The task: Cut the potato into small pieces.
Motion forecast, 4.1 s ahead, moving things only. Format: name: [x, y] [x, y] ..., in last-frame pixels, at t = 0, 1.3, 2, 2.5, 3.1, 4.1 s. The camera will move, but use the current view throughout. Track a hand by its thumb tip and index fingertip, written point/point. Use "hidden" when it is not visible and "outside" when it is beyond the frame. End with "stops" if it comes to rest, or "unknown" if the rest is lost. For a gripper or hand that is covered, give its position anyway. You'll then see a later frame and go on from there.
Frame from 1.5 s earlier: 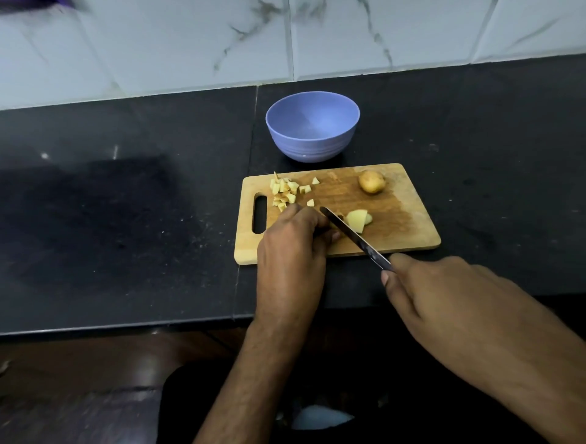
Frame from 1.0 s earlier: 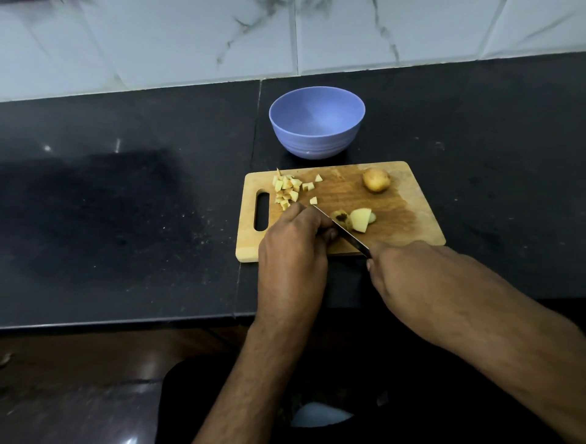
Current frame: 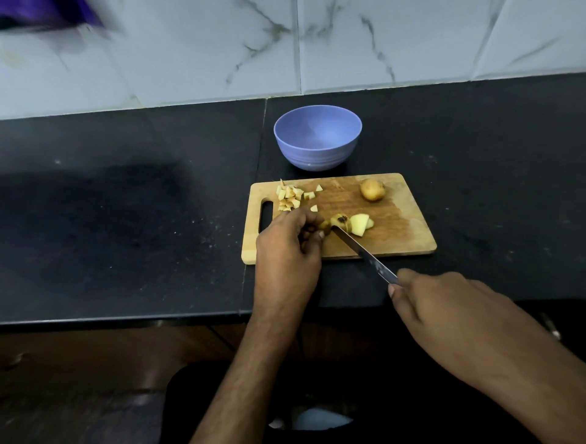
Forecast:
steel kitchen knife: [368, 256] [354, 248] [348, 250] [346, 252] [349, 259] [347, 249]
right hand: [383, 272]/[397, 293] [363, 269]/[375, 293] [360, 262]/[364, 273] [358, 271]/[365, 285] [363, 276]/[371, 292] [359, 265]/[371, 283]

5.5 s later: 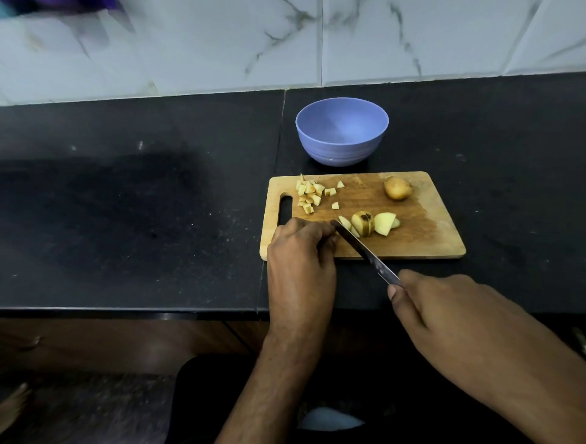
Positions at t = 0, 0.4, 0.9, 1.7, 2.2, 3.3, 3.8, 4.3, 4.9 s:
steel kitchen knife: [370, 256] [387, 274] [382, 248] [382, 229] [381, 229] [380, 266] [383, 217] stops
left hand: [334, 232]/[336, 218] [325, 229]/[328, 221] [346, 229]/[343, 231] [339, 216]/[348, 203] [342, 223]/[337, 215] [332, 217]/[332, 204] [325, 213]/[321, 200] [362, 230]/[350, 221] [340, 217]/[327, 214]
right hand: [382, 273]/[394, 297] [402, 289]/[424, 314] [397, 271]/[409, 293] [396, 255]/[407, 276] [394, 257]/[401, 274] [392, 285]/[412, 309] [393, 247]/[405, 266] [398, 249]/[414, 275] [396, 249]/[408, 272]

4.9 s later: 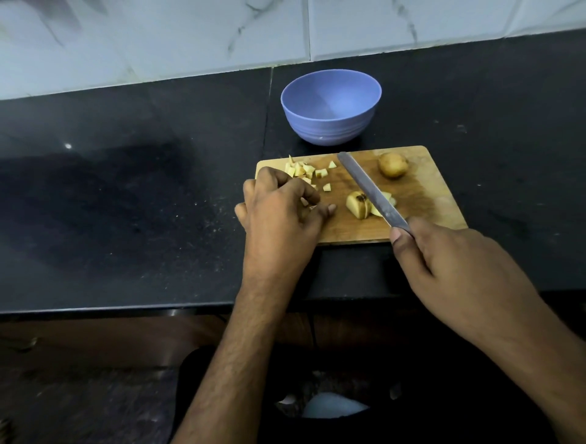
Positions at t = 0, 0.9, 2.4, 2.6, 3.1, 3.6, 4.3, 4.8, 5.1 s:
steel kitchen knife: [378, 198] [363, 233] [384, 185] [383, 184] [382, 185] [373, 196] [370, 211] [366, 228] [378, 239]
potato slice: [355, 205] [355, 205] [360, 198] [355, 197] [340, 191] [335, 210] [334, 212] stops
potato slice: [364, 205] [364, 205] [368, 193] [364, 192] [356, 195] stops
left hand: [332, 200]/[318, 197] [311, 201]/[309, 202] [367, 206]/[357, 192] [365, 208]/[356, 188] [348, 199]/[340, 182] [354, 212]/[328, 197] [343, 215]/[333, 196] [338, 214]/[333, 199] [340, 216]/[333, 202]
right hand: [391, 230]/[405, 255] [382, 244]/[413, 273] [395, 211]/[416, 238] [395, 212]/[416, 236] [396, 212]/[414, 236] [388, 220]/[395, 233] [387, 236]/[390, 250] [379, 244]/[393, 268] [400, 260]/[420, 280]

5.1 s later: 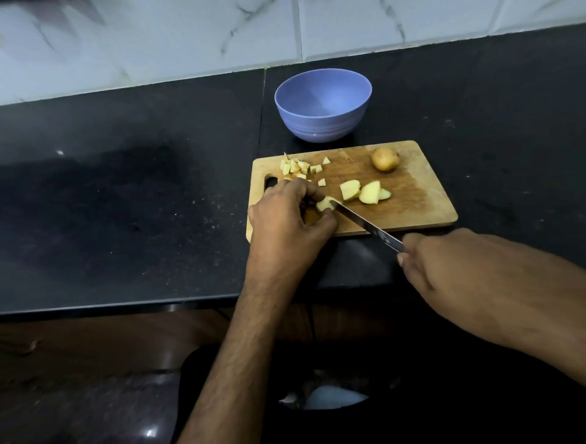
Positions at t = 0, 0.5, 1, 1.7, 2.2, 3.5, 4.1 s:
steel kitchen knife: [372, 229] [365, 222] [347, 227] [366, 244] [345, 229] [348, 187] [348, 189]
left hand: [335, 208]/[328, 195] [328, 213]/[321, 200] [321, 212]/[319, 204] [318, 208]/[308, 197] [302, 204]/[300, 200] [296, 187]/[296, 180] [323, 198]/[311, 191]
right hand: [393, 248]/[413, 266] [383, 243]/[398, 269] [359, 241]/[373, 268] [384, 255]/[411, 289] [359, 245]/[372, 268] [361, 209]/[373, 235] [361, 211]/[376, 239]

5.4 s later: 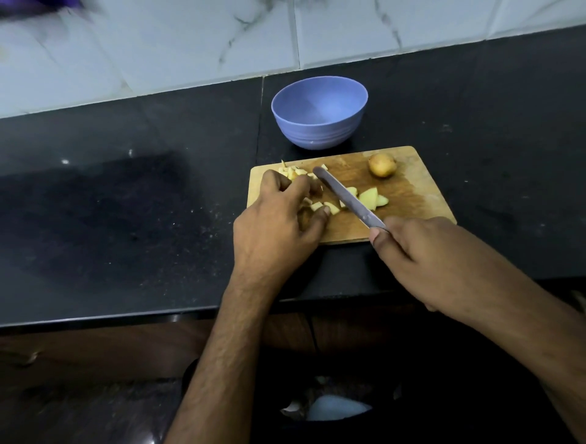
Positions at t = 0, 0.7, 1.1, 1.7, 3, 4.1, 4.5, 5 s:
steel kitchen knife: [353, 201] [355, 207] [355, 227] [370, 198] [380, 186] [384, 233] [382, 235] [362, 226]
potato slice: [351, 193] [351, 193] [351, 193] [351, 193] [340, 208] [336, 206] stops
left hand: [329, 206]/[317, 186] [333, 203]/[318, 196] [322, 207]/[311, 196] [336, 200]/[309, 181] [371, 205]/[342, 191] [346, 209]/[338, 197] [340, 217]/[336, 198] [335, 215]/[331, 201]
right hand: [369, 225]/[385, 252] [370, 228]/[377, 249] [370, 245]/[393, 270] [388, 224]/[404, 254] [394, 210]/[416, 245] [398, 248]/[420, 278] [396, 253]/[419, 286] [376, 243]/[385, 265]

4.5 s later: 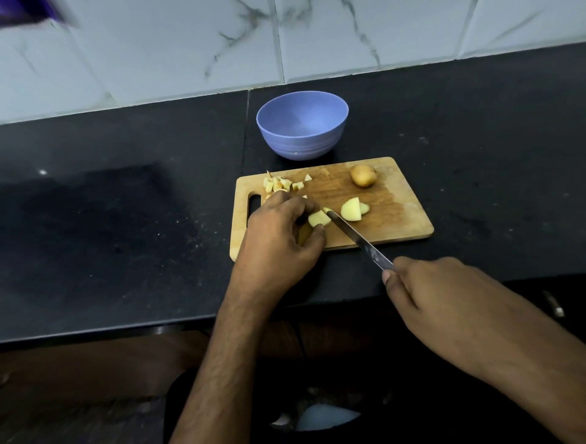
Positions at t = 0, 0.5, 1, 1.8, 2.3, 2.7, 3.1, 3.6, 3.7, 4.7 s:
steel kitchen knife: [363, 243] [344, 234] [339, 238] [341, 243] [334, 246] [344, 253] [353, 260] [353, 255] [353, 255] [361, 252]
left hand: [324, 226]/[319, 208] [319, 225]/[315, 211] [320, 225]/[318, 214] [320, 231]/[312, 211] [311, 233]/[312, 216] [314, 228]/[310, 216] [298, 224]/[302, 209] [295, 213]/[293, 205] [294, 213]/[288, 202] [323, 224]/[312, 216]
right hand: [376, 260]/[398, 291] [358, 250]/[367, 272] [364, 274]/[364, 273] [349, 259]/[358, 286] [342, 262]/[353, 284] unknown

